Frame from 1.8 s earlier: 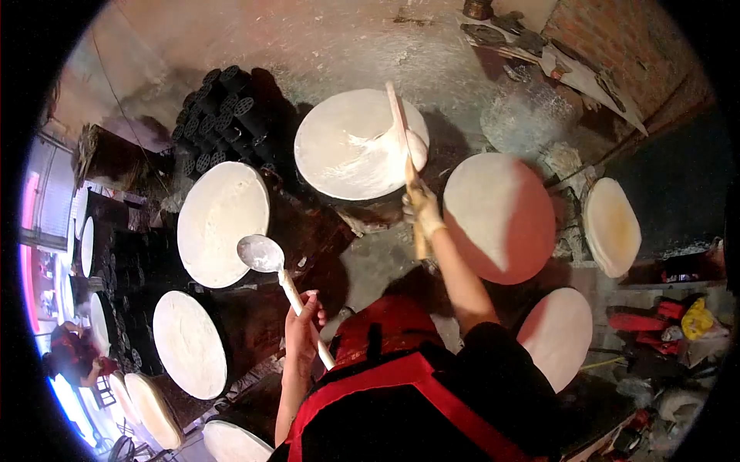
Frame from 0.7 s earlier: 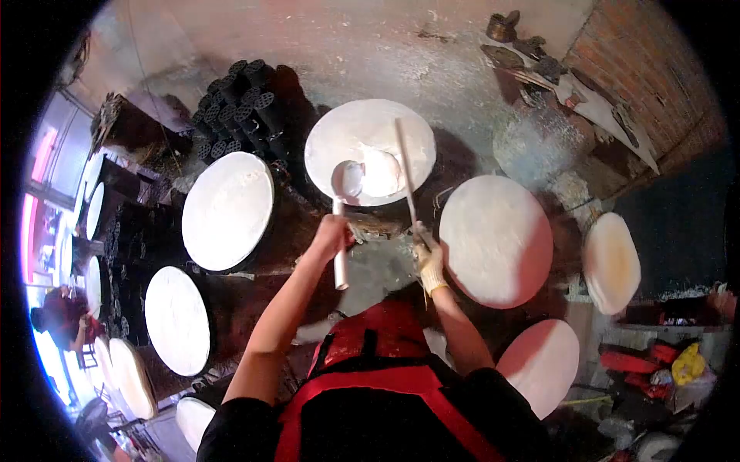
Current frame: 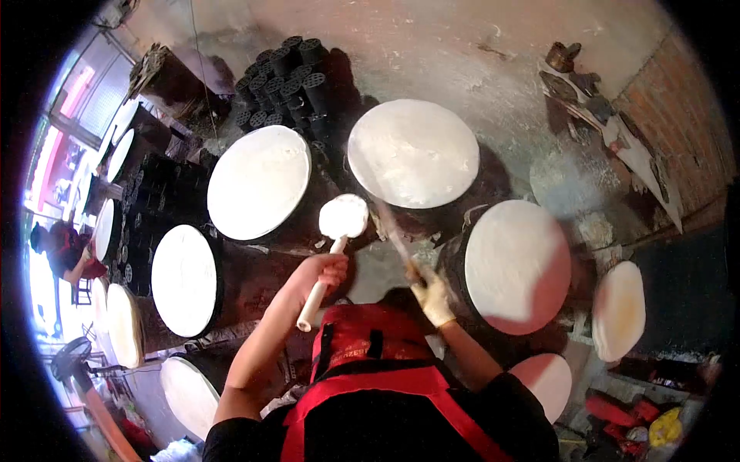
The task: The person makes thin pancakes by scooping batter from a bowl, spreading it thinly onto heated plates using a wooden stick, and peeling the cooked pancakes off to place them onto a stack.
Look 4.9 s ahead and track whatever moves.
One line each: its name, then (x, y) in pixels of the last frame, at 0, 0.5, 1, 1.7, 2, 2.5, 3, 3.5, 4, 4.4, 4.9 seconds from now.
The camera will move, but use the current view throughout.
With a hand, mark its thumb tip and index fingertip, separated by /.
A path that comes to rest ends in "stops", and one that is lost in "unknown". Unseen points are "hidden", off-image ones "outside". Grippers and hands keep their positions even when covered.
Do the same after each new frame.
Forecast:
metal ladle with white handle: (334, 247) (271, 243) (272, 235) (235, 354) (235, 422) outside outside (175, 455) (150, 433) (174, 394) (165, 439)
long flat wooden stick: (395, 240) (467, 204) (462, 192) (329, 209) (244, 312) (234, 452) (135, 405) (108, 284) (119, 291) (164, 357) (198, 400)
thin round pancake: (188, 395) (188, 395) (188, 395) (188, 395) (188, 395) (188, 395) (164, 395) (123, 327) stops
left hand: (339, 255)/(339, 259) (275, 257)/(277, 260) (273, 247)/(279, 247) (254, 367)/(255, 363) (239, 422)/(243, 420) outside outside (179, 461)/(174, 453) (151, 436)/(152, 430) (182, 402)/(179, 400) (180, 445)/(177, 444)
right hand: (416, 275)/(416, 260) (451, 211)/(454, 212) (450, 207)/(464, 199) (364, 268)/(358, 250) (273, 326)/(279, 318) (234, 436)/(225, 432) (132, 406)/(133, 399) (114, 299)/(119, 299) (123, 300)/(127, 297) (185, 366)/(181, 359) (207, 403)/(202, 394)

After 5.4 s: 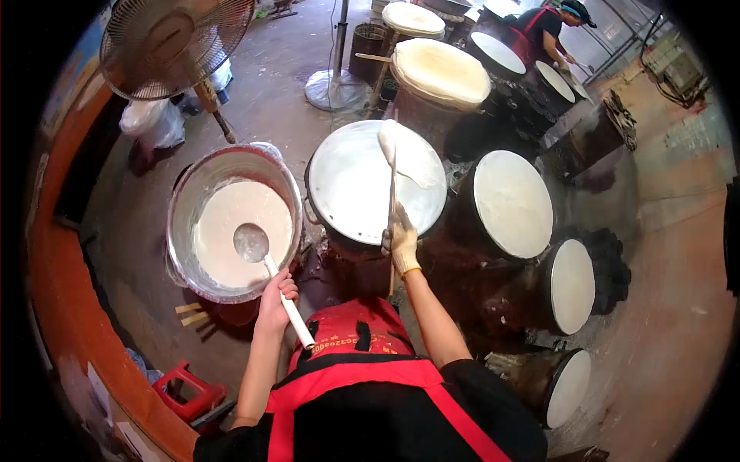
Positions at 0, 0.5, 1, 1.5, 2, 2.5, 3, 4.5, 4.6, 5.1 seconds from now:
metal ladle with white handle: (271, 268) (295, 293) (334, 317) (340, 333) (346, 350) (297, 315) (238, 377) (347, 329) (347, 324) (337, 305)
long flat wooden stick: (393, 199) (391, 195) (403, 189) (396, 186) (404, 214) (413, 261) (310, 211) (440, 208) (413, 213) (427, 221)
left hand: (284, 269)/(283, 275) (310, 289)/(312, 294) (346, 309)/(349, 313) (353, 324)/(354, 323) (356, 338)/(357, 336) (312, 319)/(314, 319) (249, 377)/(251, 372) (364, 331)/(362, 330) (363, 327)/(362, 325) (350, 316)/(346, 320)
right hand: (393, 221)/(398, 206) (398, 210)/(399, 200) (413, 199)/(409, 187) (425, 198)/(414, 192) (450, 229)/(438, 222) (453, 307)/(445, 297) (310, 223)/(301, 222) (445, 222)/(438, 217) (426, 229)/(425, 217) (424, 250)/(426, 236)

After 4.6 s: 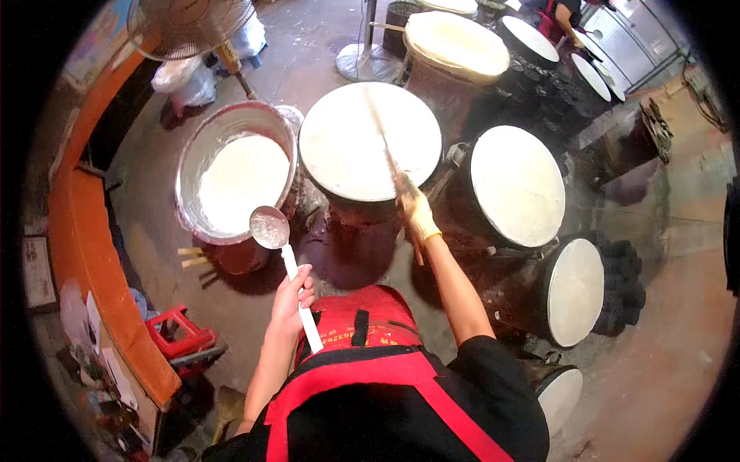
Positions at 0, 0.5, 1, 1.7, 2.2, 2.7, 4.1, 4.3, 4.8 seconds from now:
metal ladle with white handle: (290, 263) (280, 240) (290, 228) (294, 190) (290, 278) (319, 332) (313, 334) (328, 328) (346, 333)
long flat wooden stick: (393, 171) (405, 179) (381, 181) (410, 181) (312, 238) (318, 353) (287, 358) (322, 308) (568, 281)
left hand: (304, 269)/(306, 269) (290, 254)/(287, 258) (296, 238)/(294, 242) (300, 191)/(307, 195) (292, 277)/(301, 285) (329, 331)/(330, 332) (325, 337)/(328, 336) (337, 334)/(338, 336) (341, 341)/(351, 341)
right hand: (404, 188)/(408, 177) (397, 209)/(404, 195) (393, 223)/(396, 212) (403, 229)/(407, 216) (350, 261)/(344, 239) (377, 233)/(378, 228) (347, 349)/(320, 329) (381, 339)/(378, 308) (551, 336)/(576, 323)

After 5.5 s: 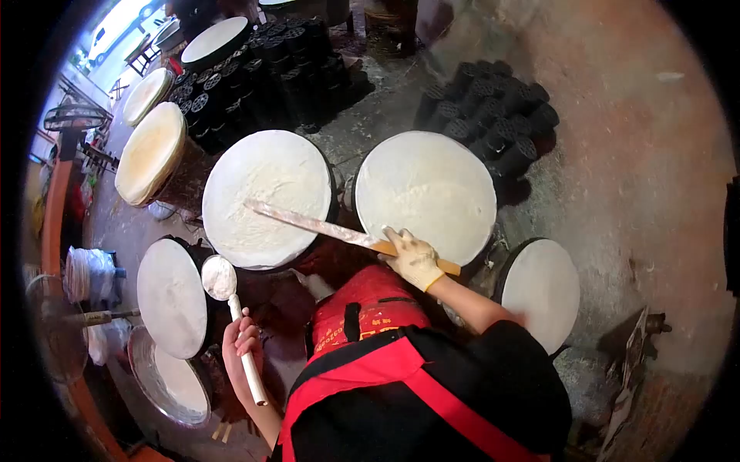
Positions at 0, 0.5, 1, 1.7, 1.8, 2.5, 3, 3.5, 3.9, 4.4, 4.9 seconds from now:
metal ladle with white handle: (236, 314) (232, 305) (231, 298) (209, 318) (207, 320) (180, 337) (225, 381) (234, 393) (202, 390) (174, 363) (182, 363)
long flat wooden stick: (350, 236) (361, 173) (558, 118) (244, 41) (237, 17) (269, 83) (178, 210) (165, 332) (188, 365) (208, 328) (194, 352)
thin round pancake: (425, 200) (425, 200) (494, 164) (258, 121) (222, 90) stops
left hand: (235, 321)/(241, 311) (232, 311)/(239, 301) (229, 306)/(237, 295) (218, 322)/(220, 316) (218, 323)/(219, 318) (186, 343)/(188, 335) (224, 380)/(226, 368) (234, 388)/(236, 390) (200, 386)/(205, 387) (173, 370)/(170, 370) (186, 360)/(186, 362)
right hand: (389, 260)/(392, 234) (414, 223)/(415, 222) (532, 175)/(525, 163) (227, 41)/(228, 40) (217, 18)/(220, 19) (257, 98)/(261, 100) (194, 195)/(197, 200) (164, 323)/(166, 322) (186, 347)/(184, 348) (226, 336)/(223, 329) (218, 351)/(213, 346)

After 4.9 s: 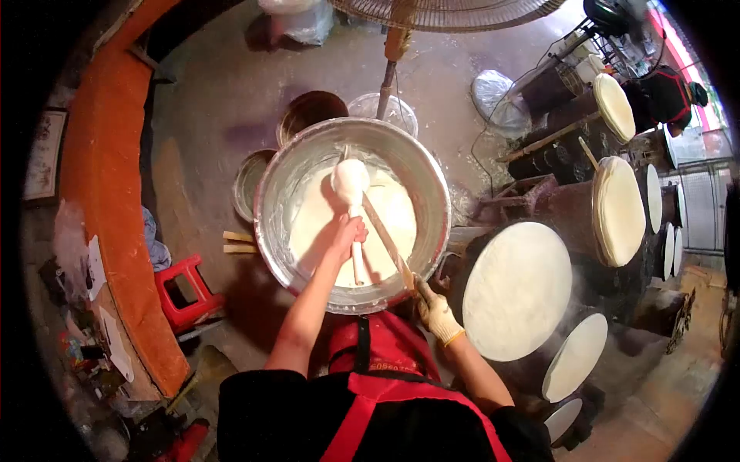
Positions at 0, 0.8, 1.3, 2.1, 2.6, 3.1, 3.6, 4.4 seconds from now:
metal ladle with white handle: (354, 210) (274, 413) (390, 409) outside outside (562, 458) (544, 449) (528, 449)
long flat wooden stick: (387, 240) (341, 305) (476, 413) outside outside outside (553, 457) outside
left hand: (362, 219)/(359, 219) (292, 405)/(286, 415) (399, 411)/(395, 410) outside outside (554, 461)/outside (531, 456)/(529, 458) (523, 452)/(519, 454)
right hand: (420, 297)/(417, 281) (399, 357)/(399, 341) (453, 444)/(471, 441) outside outside outside (546, 460)/(547, 456) outside

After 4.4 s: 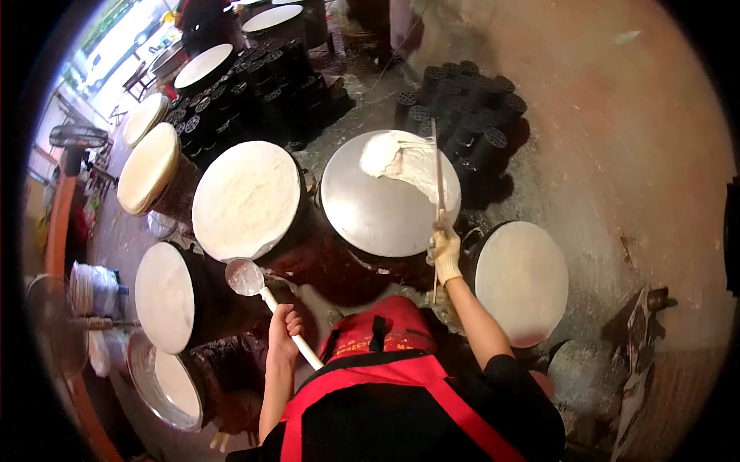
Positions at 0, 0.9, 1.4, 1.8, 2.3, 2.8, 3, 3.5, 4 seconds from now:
metal ladle with white handle: (271, 301) (307, 339) (307, 329) (271, 320) (226, 380) (242, 367) (253, 363) (290, 345) (315, 330)
long flat wooden stick: (439, 208) (400, 209) (451, 215) (429, 276) (314, 200) (371, 267) (330, 261) (384, 276) (425, 228)
left hand: (290, 304)/(282, 315) (322, 335)/(328, 341) (327, 327)/(326, 318) (287, 331)/(291, 322) (240, 386)/(244, 378) (257, 376)/(262, 368) (270, 373)/(275, 364) (307, 357)/(312, 349) (334, 339)/(340, 336)
right hand: (433, 231)/(439, 214) (445, 225)/(433, 217) (471, 245)/(463, 240) (440, 319)/(430, 310) (307, 210)/(310, 204) (369, 278)/(361, 276) (333, 276)/(332, 267) (396, 300)/(388, 292) (425, 247)/(426, 235)

